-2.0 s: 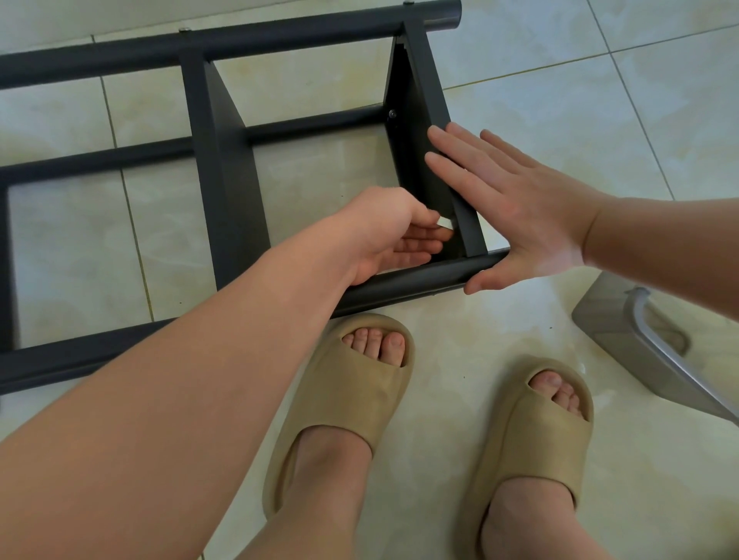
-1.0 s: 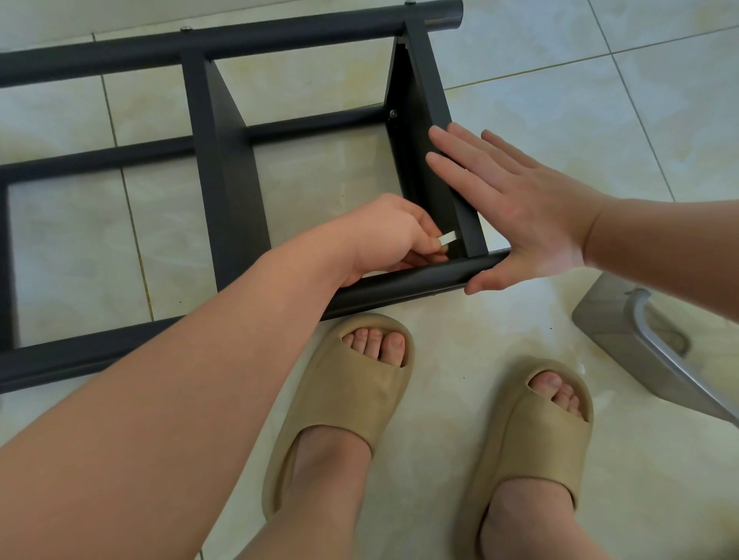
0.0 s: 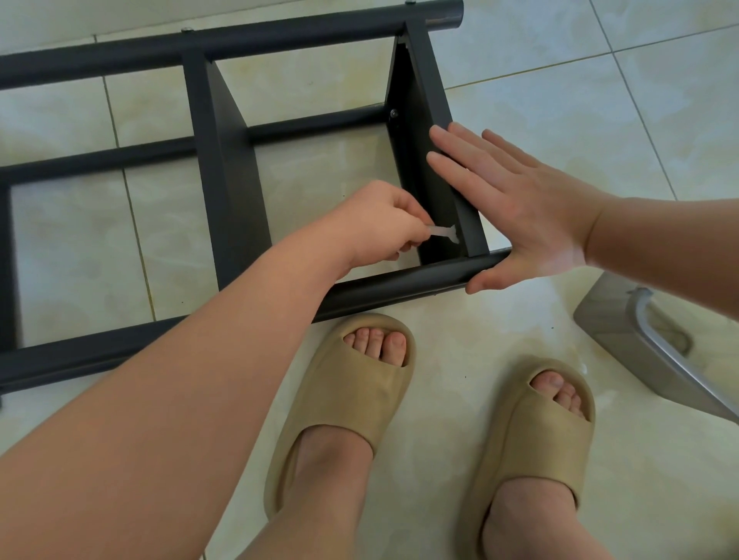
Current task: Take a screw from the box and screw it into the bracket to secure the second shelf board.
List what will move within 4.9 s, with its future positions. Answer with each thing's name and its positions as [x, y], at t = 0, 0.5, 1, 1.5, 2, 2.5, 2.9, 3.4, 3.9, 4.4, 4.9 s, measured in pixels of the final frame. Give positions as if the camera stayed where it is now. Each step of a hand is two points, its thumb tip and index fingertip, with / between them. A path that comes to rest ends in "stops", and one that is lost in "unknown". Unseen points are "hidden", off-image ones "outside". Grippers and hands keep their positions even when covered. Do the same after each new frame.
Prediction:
small silver wrench: [436, 231] [442, 217] [442, 207] [445, 212] [444, 218] [441, 230] [441, 240] [445, 247] [440, 220] [437, 210] [440, 204]
left hand: [423, 235]/[431, 232] [437, 207]/[439, 210] [436, 202]/[437, 203] [438, 209]/[442, 210] [438, 216]/[443, 223] [425, 233]/[435, 233] [426, 249]/[436, 253] [435, 261]/[436, 263] [443, 216]/[442, 214] [427, 204]/[426, 198] [430, 196]/[433, 195]

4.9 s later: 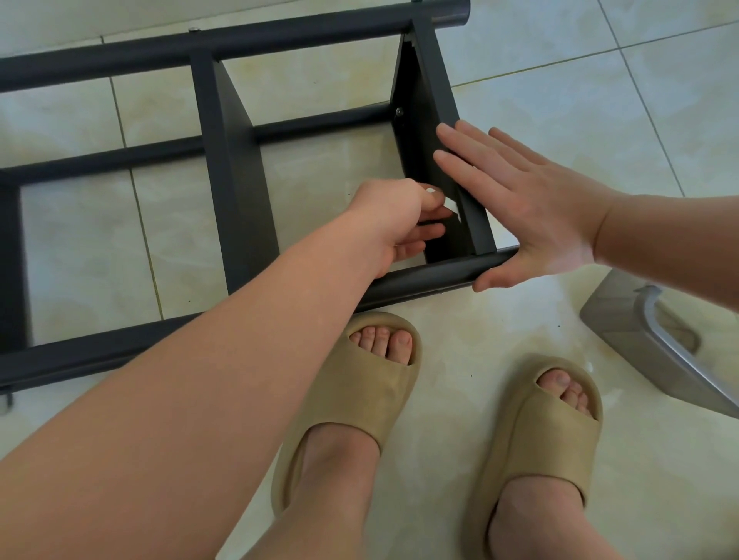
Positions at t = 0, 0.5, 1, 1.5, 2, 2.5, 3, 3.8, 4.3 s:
small silver wrench: [447, 202] [450, 206] [450, 216] [448, 223] [447, 239] [451, 244] [447, 216] [449, 201] [451, 204]
left hand: [437, 194]/[439, 193] [440, 200]/[443, 200] [438, 208]/[444, 212] [431, 222]/[441, 221] [429, 248]/[439, 252] [438, 257]/[441, 258] [437, 214]/[443, 214] [446, 195]/[446, 195] [446, 199]/[447, 201]

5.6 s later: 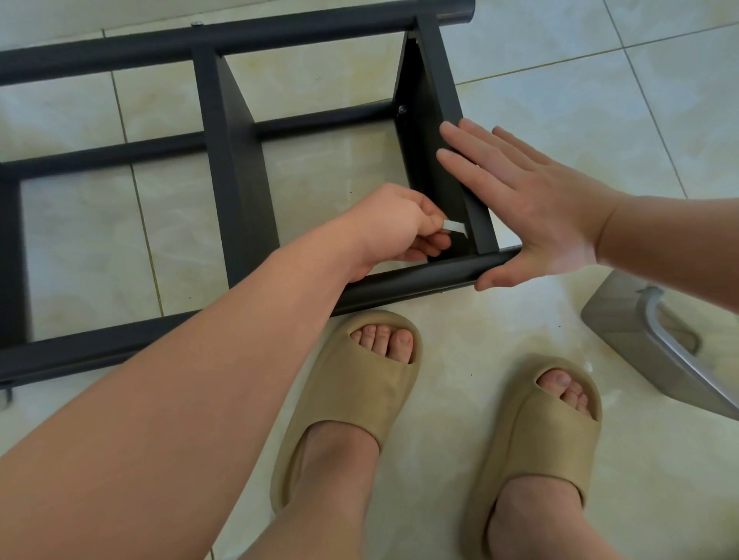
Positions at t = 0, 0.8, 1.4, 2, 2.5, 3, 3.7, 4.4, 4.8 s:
small silver wrench: [450, 225] [454, 246] [401, 220] outside outside outside outside outside outside
black metal shelf rack: [241, 181] [242, 182] [236, 173] [238, 186] [245, 186] [137, 164] outside outside outside
left hand: [434, 223]/[444, 227] [444, 257]/[445, 262] [387, 234]/[394, 238] outside [287, 1]/[293, 11] outside outside outside outside
right hand: [464, 277]/[444, 147] [464, 278]/[445, 149] [467, 284]/[443, 147] [438, 33]/outside [410, 83]/outside [634, 116]/[643, 24] outside outside outside

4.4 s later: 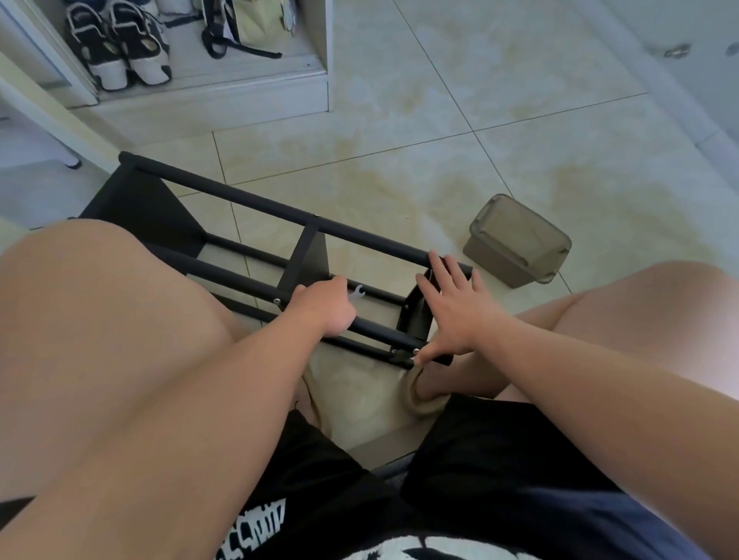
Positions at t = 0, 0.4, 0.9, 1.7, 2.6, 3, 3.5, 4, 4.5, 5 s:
small silver wrench: [354, 293] [358, 284] [387, 281] [404, 280] [403, 281] [404, 281] [401, 286] [399, 289] [396, 293] [396, 297]
black metal shelf rack: [291, 266] [296, 257] [306, 243] [306, 241] [302, 240] stops
left hand: [336, 298]/[340, 297] [339, 291]/[343, 286] [370, 286]/[372, 296] [409, 270]/[400, 270] [404, 270]/[405, 273] [403, 271]/[404, 275] [398, 274]/[401, 283] [392, 278]/[398, 289] [388, 289]/[392, 301] [381, 293]/[384, 298]
right hand: [409, 362]/[420, 271] [410, 342]/[421, 252] [406, 320]/[424, 233] [400, 319]/[422, 232] stops

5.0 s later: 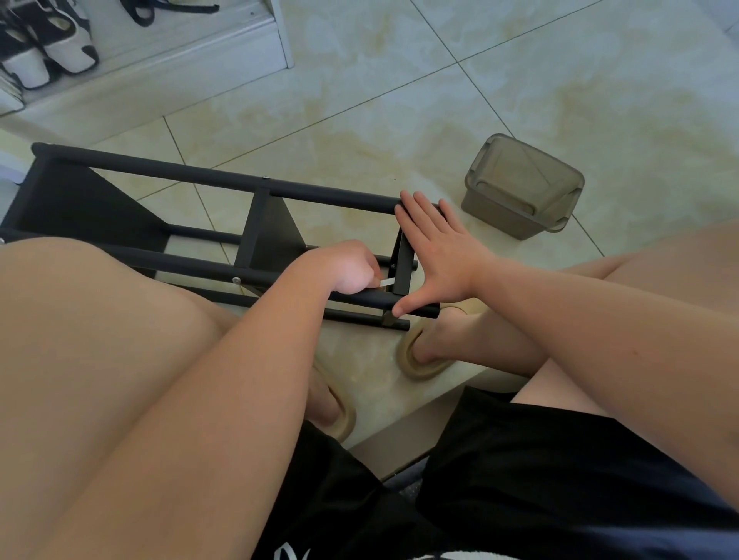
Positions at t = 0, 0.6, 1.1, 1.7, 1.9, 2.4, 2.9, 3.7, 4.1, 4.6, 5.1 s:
small silver wrench: [386, 282] [385, 265] [392, 251] [392, 259] [392, 261] [392, 263] [389, 268] [385, 278] [384, 283] [381, 275] [388, 266]
left hand: [369, 280]/[372, 285] [382, 246]/[383, 258] [388, 240]/[387, 239] [388, 247]/[388, 249] [390, 250]/[391, 255] [386, 253]/[388, 261] [378, 258]/[389, 269] [370, 278]/[367, 287] [364, 280]/[370, 287] [371, 271]/[383, 272] [388, 249]/[386, 246]

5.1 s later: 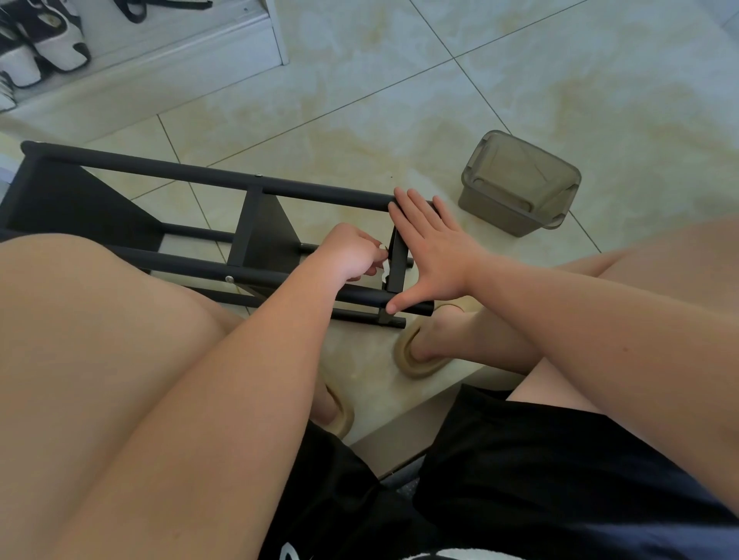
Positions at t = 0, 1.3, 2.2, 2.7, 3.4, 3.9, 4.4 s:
left hand: [384, 247]/[382, 245] [382, 249]/[387, 252] [376, 251]/[381, 259] [372, 256]/[380, 266] [363, 276]/[364, 288] [353, 270]/[354, 283] [382, 248]/[384, 257]

